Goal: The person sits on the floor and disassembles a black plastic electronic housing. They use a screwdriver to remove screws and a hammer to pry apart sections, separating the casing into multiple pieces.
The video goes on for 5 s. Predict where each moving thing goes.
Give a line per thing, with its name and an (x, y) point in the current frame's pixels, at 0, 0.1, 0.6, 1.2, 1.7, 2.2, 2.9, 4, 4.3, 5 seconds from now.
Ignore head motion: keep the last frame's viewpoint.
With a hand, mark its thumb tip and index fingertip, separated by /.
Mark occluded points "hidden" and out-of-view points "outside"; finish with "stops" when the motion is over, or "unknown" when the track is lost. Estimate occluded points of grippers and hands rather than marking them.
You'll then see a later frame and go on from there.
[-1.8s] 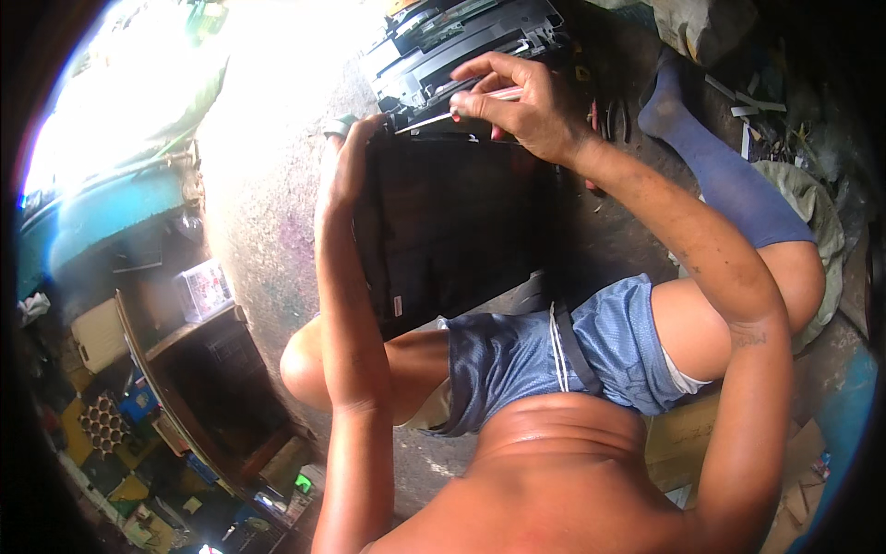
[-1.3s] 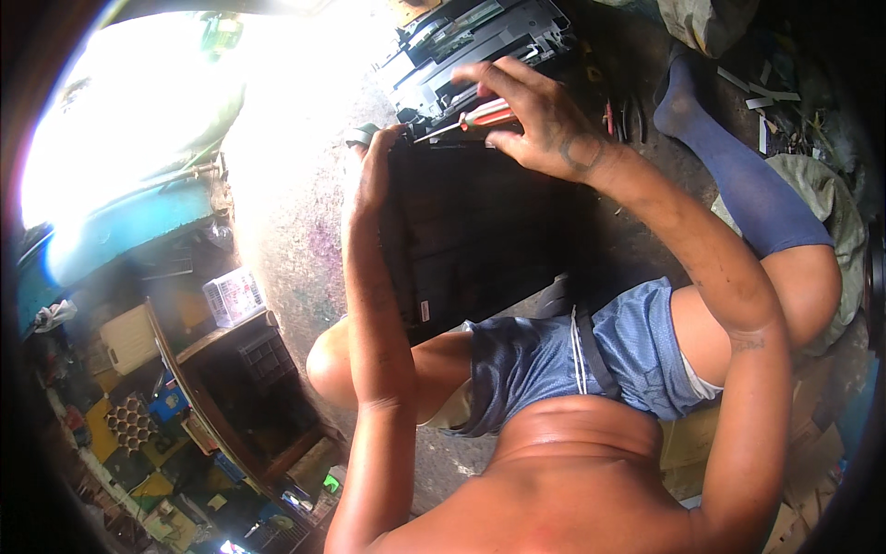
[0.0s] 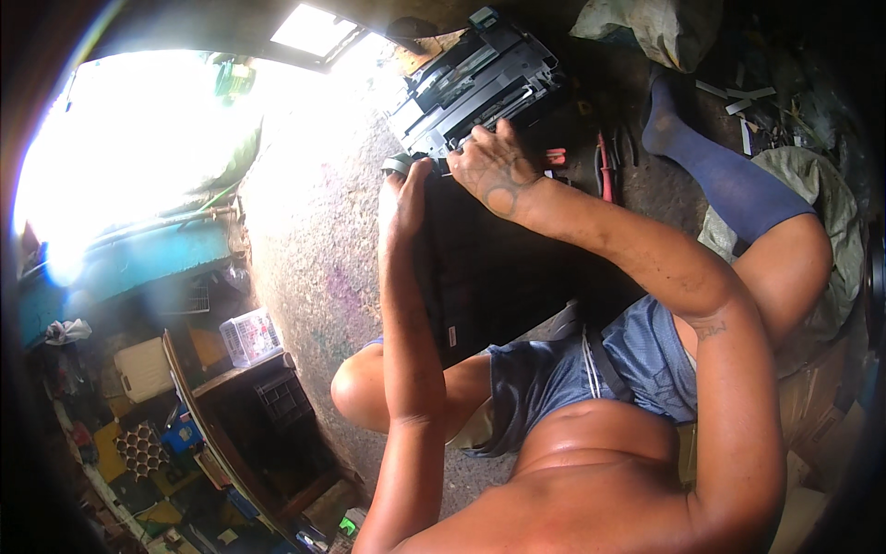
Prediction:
black plastic scanner housing: (498, 256) (497, 257) (498, 259) (492, 249) (512, 245) (496, 271) (581, 263) (626, 257) (623, 253) (514, 296)
left hand: (421, 160)/(424, 171) (422, 160)/(425, 171) (430, 158)/(428, 169) (442, 158)/(424, 179) (459, 150)/(442, 174) (460, 180)/(469, 161) (562, 203)/(521, 148) (643, 189)/(618, 140) (638, 195)/(615, 142) (459, 182)/(477, 159)
right hand: (465, 167)/(465, 167) (464, 161)/(462, 158) (465, 163)/(465, 158) (477, 170)/(446, 129) (494, 102)/(479, 77) (491, 204)/(486, 167) (591, 129)/(573, 134) (694, 139)/(666, 129) (697, 144)/(669, 131) (473, 181)/(471, 173)

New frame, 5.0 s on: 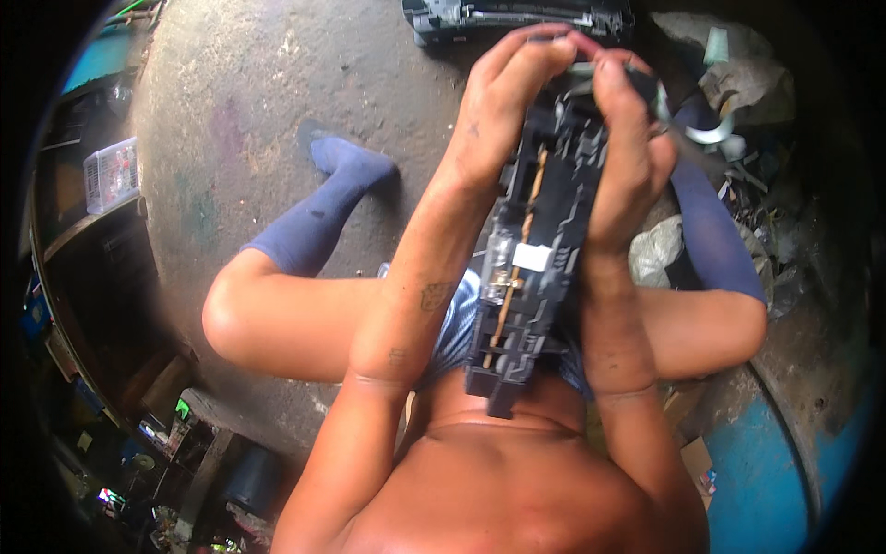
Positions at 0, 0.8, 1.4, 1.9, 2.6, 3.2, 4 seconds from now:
black plastic scanner housing: (537, 229) (418, 207) (411, 206) (418, 207) (385, 204) (381, 171) (432, 130)
red-handled screwdriver: hidden (618, 210) (564, 181) (579, 188) (547, 184) (598, 191) (598, 191)
yellow-handled claw hammer: (615, 69) (615, 69) (615, 69) (615, 69) (615, 69) (615, 69) (711, 89)
left hand: (549, 57)/(566, 47) (304, 203)/(350, 189) (287, 189)/(325, 183) (283, 196)/(319, 190) (246, 217)/(277, 206) (266, 197)/(298, 167) (398, 74)/(357, 65)
right hand: (606, 77)/(597, 64) (687, 121)/(639, 118) (537, 166)/(543, 172) (555, 180)/(563, 178) (537, 173)/(537, 178) (613, 115)/(624, 117) (704, 106)/(703, 123)

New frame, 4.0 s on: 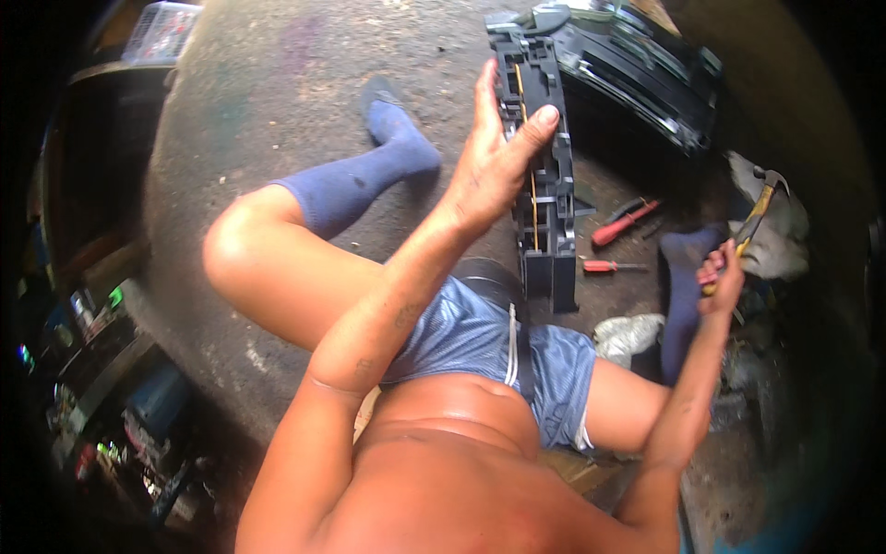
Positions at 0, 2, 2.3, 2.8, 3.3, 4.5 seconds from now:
black plastic scanner housing: (540, 166) (593, 174) (589, 166) (596, 177) (603, 179) (495, 199)
yellow-handled claw hammer: (743, 233) (718, 378) (758, 496) (761, 507) (747, 364) (655, 382)
left hand: (555, 111)/(497, 67) (671, 136)/(573, 54) (691, 143)/(592, 65) (707, 156)/(603, 67) (683, 136)/(601, 66) (418, 161)/(395, 113)
right hand: (729, 240)/(721, 253) (688, 404)/(687, 397) (725, 463)/(735, 444) (736, 488)/(737, 464) (687, 354)/(710, 357) (551, 392)/(585, 387)

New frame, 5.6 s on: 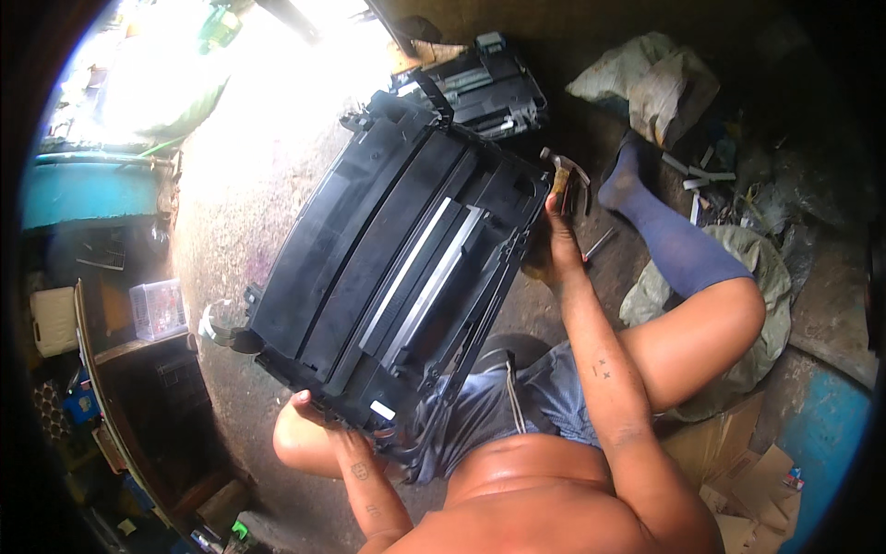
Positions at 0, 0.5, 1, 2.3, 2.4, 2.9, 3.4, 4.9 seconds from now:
black plastic scanner housing: (395, 263) (438, 172) (427, 209) (405, 223) (414, 223) (427, 214) (437, 245) (408, 210)
yellow-handled claw hammer: (559, 187) (607, 79) (549, 114) (635, 207) (691, 169) (584, 231) (609, 260) (609, 260)
left hand: (300, 393)/(314, 346) (403, 280)/(403, 274) (478, 329)/(491, 307) (412, 226)/(383, 193) (416, 226)/(386, 192) (409, 231)/(381, 198) (402, 273)/(388, 230) (343, 223)/(317, 188)
right hand: (551, 199)/(528, 199) (557, 157)/(560, 125) (524, 209)/(538, 166) (631, 269)/(637, 267) (660, 244)/(658, 250) (581, 243)/(601, 212) (525, 251)/(524, 190) (714, 385)/(713, 403)

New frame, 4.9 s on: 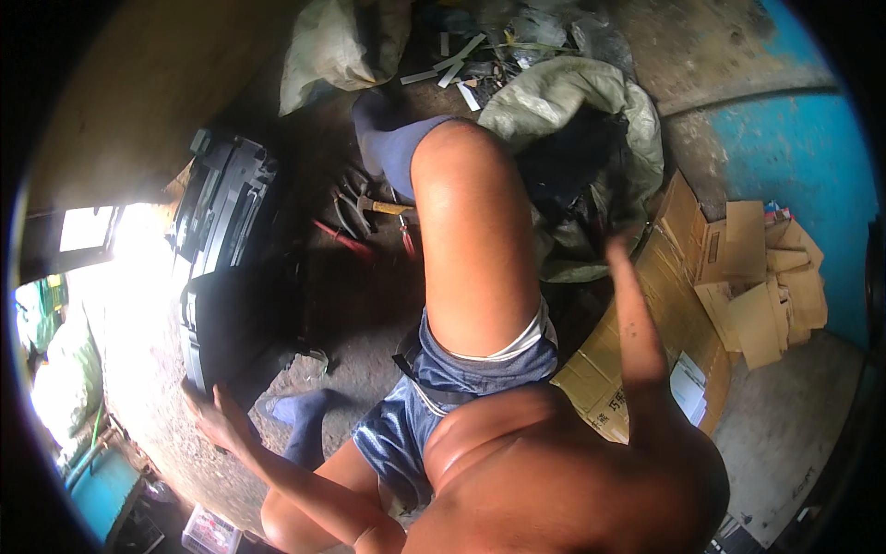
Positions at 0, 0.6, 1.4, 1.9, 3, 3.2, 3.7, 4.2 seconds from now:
black plastic scanner housing: (242, 330) (238, 360) (256, 369) (239, 359) (249, 354) (249, 353) (245, 354) (232, 353)
yellow-handled claw hammer: (383, 208) (383, 208) (383, 208) (383, 208) (306, 358) (289, 445) (281, 408) (260, 426)
left hand: (214, 382)/(183, 375) (249, 381)/(217, 372) (270, 389)/(241, 385) (248, 396)/(216, 387) (220, 366)/(208, 326) (220, 368)/(206, 321) (213, 367)/(204, 319) (208, 373)/(201, 327)
right hand: (617, 212)/(634, 225) (421, 96)/(400, 67) (288, 312)/(272, 305) (308, 200)/(313, 170) (338, 376)/(340, 357) (307, 438)/(312, 412) (321, 417)/(317, 408) (286, 430)/(281, 419)

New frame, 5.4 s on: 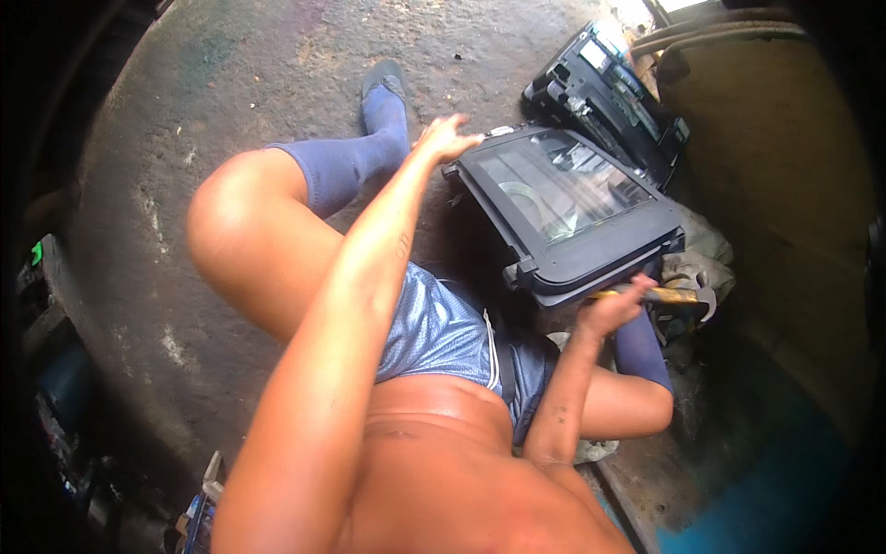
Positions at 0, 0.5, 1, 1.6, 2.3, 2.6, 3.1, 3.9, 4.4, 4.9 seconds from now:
black plastic scanner housing: (565, 208) (541, 234) (522, 233) (496, 166) (673, 230) (669, 260) (667, 254) (633, 197) (614, 151) (482, 118)
yellow-handled claw hammer: (658, 295) (611, 301) (583, 300) (557, 258) (616, 354) (644, 424) (633, 429) (685, 281) stops
black frame with scanner glass: hidden hidden hidden hidden hidden hidden hidden hidden (640, 202) (616, 228)
left hand: (488, 143)/(463, 122) (457, 169)/(448, 171) (457, 151)/(442, 161) (468, 87)/(457, 93) (662, 244)/(645, 226) (670, 266)/(654, 249) (681, 261)/(665, 239) (592, 159)/(581, 176) (545, 78)/(529, 103) (386, 13)/(407, 27)
right hand: (661, 283)/(643, 268) (601, 292)/(597, 294) (578, 285)/(571, 290) (546, 245)/(535, 243) (557, 360)/(557, 355) (595, 404)/(594, 393) (591, 404)/(605, 398) (560, 272)/(622, 238) (584, 235)/(617, 214) (678, 287)/(671, 276)

